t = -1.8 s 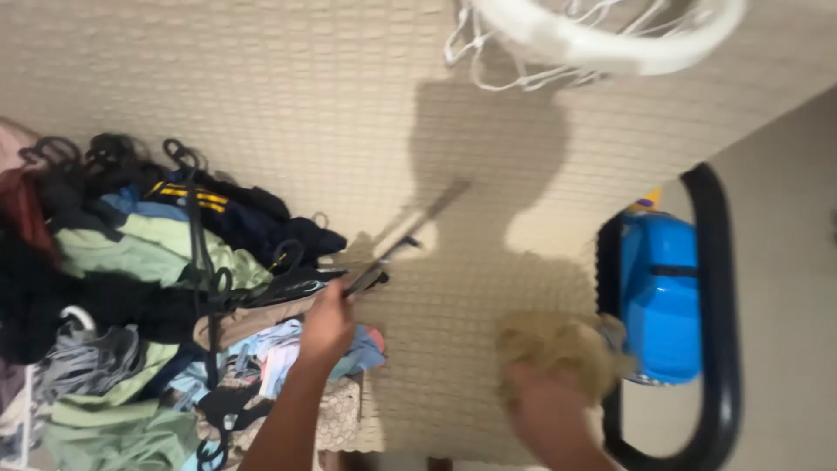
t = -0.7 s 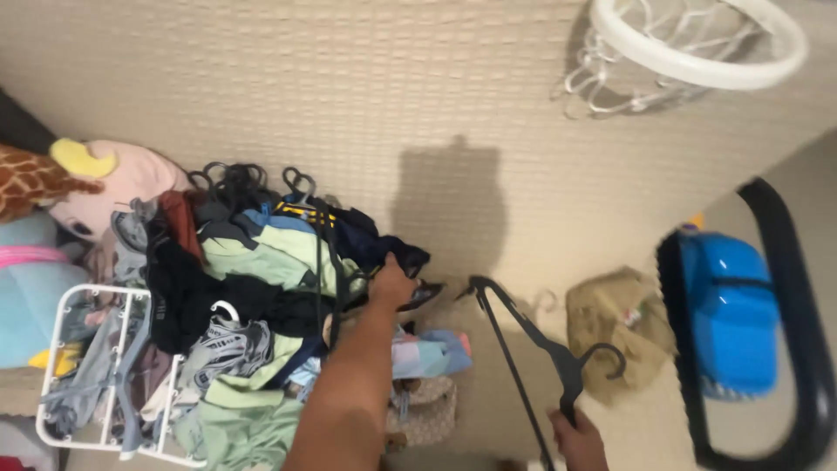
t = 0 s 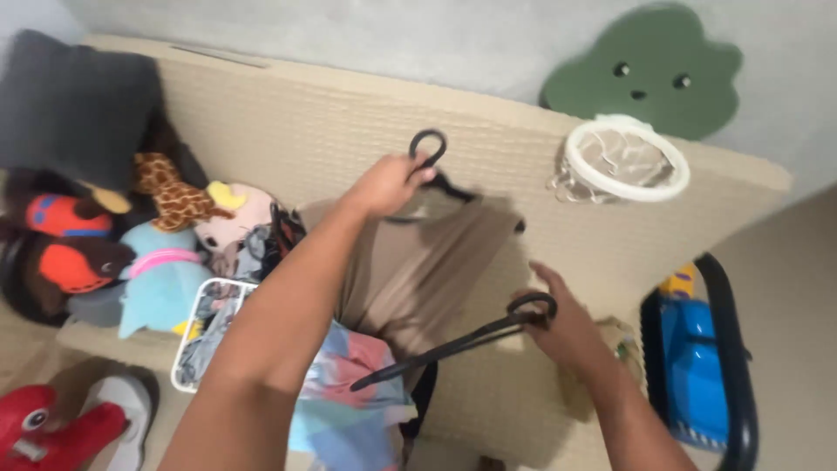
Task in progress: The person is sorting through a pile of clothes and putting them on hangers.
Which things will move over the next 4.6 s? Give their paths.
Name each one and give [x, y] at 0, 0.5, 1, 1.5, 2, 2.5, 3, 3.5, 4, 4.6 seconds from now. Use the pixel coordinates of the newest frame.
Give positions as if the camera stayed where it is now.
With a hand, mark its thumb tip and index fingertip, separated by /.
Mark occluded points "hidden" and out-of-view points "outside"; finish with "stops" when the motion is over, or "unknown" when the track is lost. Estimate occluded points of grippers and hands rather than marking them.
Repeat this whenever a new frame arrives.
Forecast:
black plastic hanger: [458, 343] [505, 345] outside [469, 448] [529, 321] [552, 202] [494, 350] [439, 470] [391, 454] outside
black plastic hanger: [432, 190] [485, 19] [520, 180] [588, 164] [406, 255] [322, 239] [479, 334] [439, 462] [384, 450] [314, 470]
tan shirt: [412, 268] [487, 158] [584, 259] [564, 386] [480, 377] [504, 353] [484, 348] stops
left hand: [433, 171]/[425, 171] outside [532, 152]/[490, 180] [553, 194]/[565, 168] [333, 184]/[367, 208] [329, 234]/[345, 237] [399, 343]/[416, 314] [455, 437]/[449, 408] outside [324, 439]/[310, 427]
right hand: [524, 328]/[532, 273] [590, 317]/[609, 279] [753, 220]/[752, 223] [549, 359]/[554, 348] [556, 346]/[552, 331] [561, 284]/[589, 257] [485, 357]/[492, 346] [435, 430]/[439, 414] [449, 453]/[459, 425] [386, 448]/[389, 422]

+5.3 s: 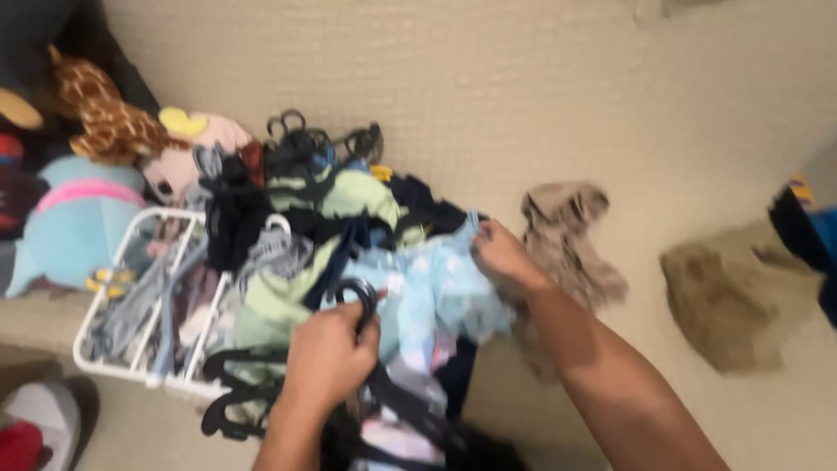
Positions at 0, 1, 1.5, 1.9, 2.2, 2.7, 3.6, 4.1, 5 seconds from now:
black plastic hanger: [360, 386] [339, 286] [397, 302] [464, 331] [426, 310] [411, 290] [396, 285] [332, 198] [268, 342]
black plastic hanger: [347, 373] [334, 275] [397, 293] [464, 324] [424, 305] [410, 285] [394, 278] [329, 192] [254, 321]
black plastic hanger: hidden [460, 183] hidden hidden hidden [434, 276] [417, 273] [350, 212] [374, 331]
blue patterned shorts: [438, 249] [446, 250] [414, 264] [414, 264] [414, 264] [471, 279] [462, 301] [418, 285] [406, 341]
blue-gray clothespin: [473, 222] [591, 218] [530, 282] [782, 226] [765, 265] hidden hidden hidden hidden
left hand: [370, 321]/[370, 308] [342, 214]/[329, 196] [526, 329]/[488, 292] [515, 287]/[503, 281] [480, 261]/[469, 258] [443, 251]/[451, 235] [446, 218]/[410, 235] [291, 110]/[304, 92] [402, 232]/[449, 191]
right hand: [470, 239]/[474, 229] [572, 214]/[564, 211] [521, 284]/[512, 270] [748, 226]/[771, 224] [728, 334]/[745, 330] [495, 298]/[497, 303] [507, 303]/[498, 285] [461, 276]/[472, 229] [405, 242]/[398, 225]

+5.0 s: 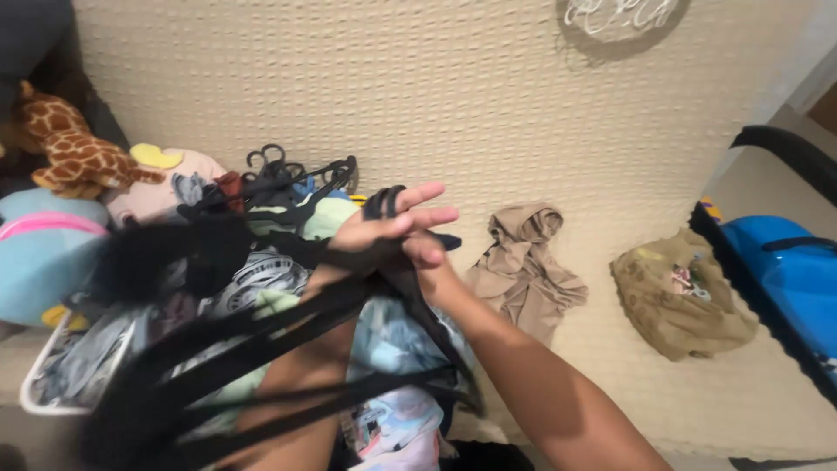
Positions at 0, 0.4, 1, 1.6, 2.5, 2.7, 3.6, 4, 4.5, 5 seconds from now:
black plastic hanger: [281, 327] [439, 261] [707, 363] outside hidden hidden hidden hidden hidden hidden
black plastic hanger: [268, 307] [437, 254] [706, 362] outside hidden hidden hidden hidden hidden hidden
black plastic hanger: [379, 314] [465, 266] [741, 359] outside hidden hidden hidden hidden hidden hidden
tan shirt: [526, 268] [526, 268] [526, 268] [526, 268] [519, 247] [520, 169] [524, 200] stops
blue patterned shorts: [399, 340] [432, 322] [432, 322] [432, 322] [432, 322] [432, 322] [476, 174] [441, 231] [460, 251] [460, 251]
pastel blue and pink shirt: [399, 425] [399, 425] [399, 425] [399, 425] [399, 425] [399, 425] [399, 425] [399, 425] [410, 351] [435, 381]
blue-gray clothespin: hidden hidden hidden hidden [304, 386] [304, 386] hidden hidden hidden [330, 387]
blue-gray clothespin: hidden hidden hidden hidden hidden hidden hidden hidden [417, 296] [445, 299]
left hand: [404, 220]/[438, 190] [457, 176]/[445, 188] [652, 376]/[648, 324] [530, 370]/[533, 337] [406, 387]/[392, 336] [401, 373]/[401, 339] [387, 386]/[371, 341] [348, 391]/[324, 369] [351, 318]/[317, 286] [337, 377]/[321, 370]
right hand: [394, 248]/[386, 234] [588, 212]/[508, 217] [714, 457]/[733, 429] outside [500, 255]/[503, 247] [498, 184]/[533, 155] [539, 99]/[541, 80] [458, 225]/[481, 171] [442, 261]/[437, 254] [448, 306]/[434, 297]

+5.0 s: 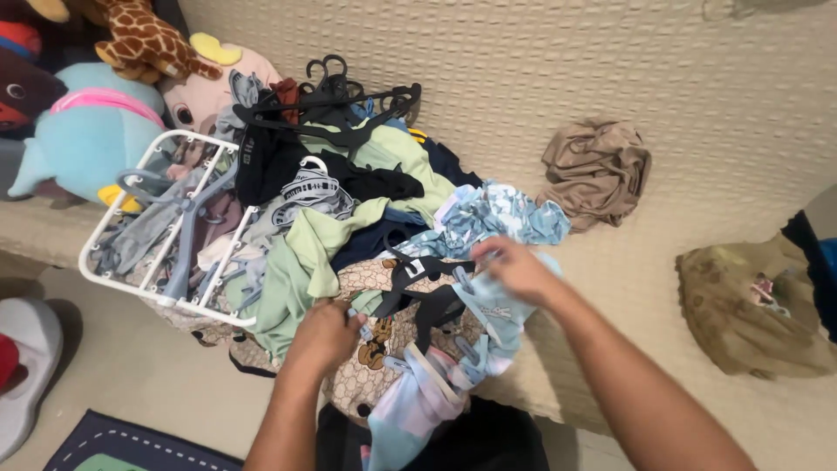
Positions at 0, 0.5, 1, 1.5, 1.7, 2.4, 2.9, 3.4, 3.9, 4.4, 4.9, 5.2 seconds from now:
pair of black hangers with a white label: [425, 281] [425, 281] [425, 281] [425, 281] [425, 281] [444, 270] [443, 263] [390, 137] [462, 84] [377, 85] [369, 120] [403, 158]
pastel blue and pink shirt: [464, 340] [511, 305] [511, 305] [511, 305] [511, 305] [511, 305] [499, 315] [491, 268] [470, 324] [502, 284] [518, 315] [498, 268]
beige Mickey Mouse print shirt: [373, 340] [373, 340] [373, 340] [373, 340] [373, 340] [373, 340] [373, 340] [482, 213] [456, 229] [450, 272] [481, 302] [523, 332]
blue-gray clothespin: [356, 322] [303, 274] [386, 338] [471, 304] hidden hidden hidden hidden hidden hidden hidden hidden
blue-gray clothespin: [487, 259] [505, 247] [504, 279] [503, 316] hidden hidden hidden hidden hidden hidden hidden hidden
left hand: [365, 314]/[349, 304] [294, 275]/[293, 266] [400, 344]/[380, 333] [474, 306]/[472, 277] [589, 349]/[592, 318] [467, 289]/[453, 257] [465, 249]/[405, 235] [360, 105]/[357, 117] [405, 52]/[393, 28] [325, 46]/[314, 36] [278, 70]/[289, 70] [314, 96]/[347, 77]
right hand: [488, 267]/[475, 255] [505, 235]/[497, 228] [459, 348]/[457, 330] [525, 300]/[503, 283] [592, 322]/[555, 297] [742, 290]/[751, 291] [494, 269]/[499, 259] [672, 202]/[656, 203] [481, 237]/[501, 216] [528, 240]/[535, 227] [552, 275]/[565, 271] [618, 249]/[600, 226]

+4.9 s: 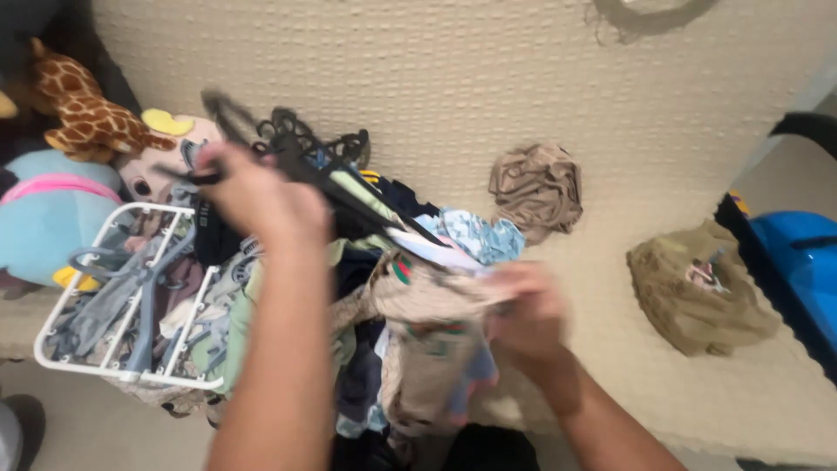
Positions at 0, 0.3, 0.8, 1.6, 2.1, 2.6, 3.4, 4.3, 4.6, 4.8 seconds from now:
pair of black hangers with a white label: [314, 177] [351, 206] [326, 161] [283, 205] [238, 230] [165, 381] [314, 405] [464, 343] [529, 347] [622, 388]
pastel blue and pink shirt: [464, 340] [445, 297] [447, 304] [442, 309] [471, 307] [578, 179] [589, 273] stops
beige Mickey Mouse print shirt: [425, 334] [473, 356] [429, 397] [429, 397] [421, 381] [476, 247] [479, 222] [498, 197] stops
left hand: [217, 147]/[229, 144] [257, 164]/[286, 143] [214, 166]/[231, 149] [164, 181]/[192, 164] [126, 230]/[142, 217] [119, 378]/[122, 342] [280, 391]/[273, 375] [444, 321]/[433, 308] [471, 375]/[462, 349] [551, 391]/[553, 361]
right hand: [499, 296]/[510, 291] [556, 262]/[539, 243] [456, 311]/[444, 297] [497, 291]/[493, 293] [406, 357]/[405, 320] [545, 153]/[537, 138] [449, 304]/[432, 254] [483, 353]/[480, 299] [555, 360]/[553, 316] [679, 435]/[686, 388]

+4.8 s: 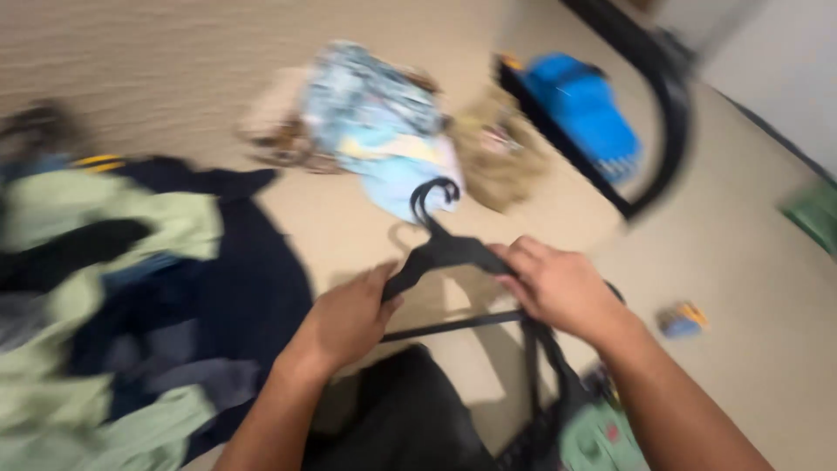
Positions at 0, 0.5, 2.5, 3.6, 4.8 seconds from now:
pair of black hangers with a white label: [451, 268] [629, 376] hidden hidden hidden
left hand: [396, 303]/[391, 273] [467, 311]/[459, 276] outside unknown
right hand: [502, 283]/[496, 242] [643, 407]/[643, 410] unknown

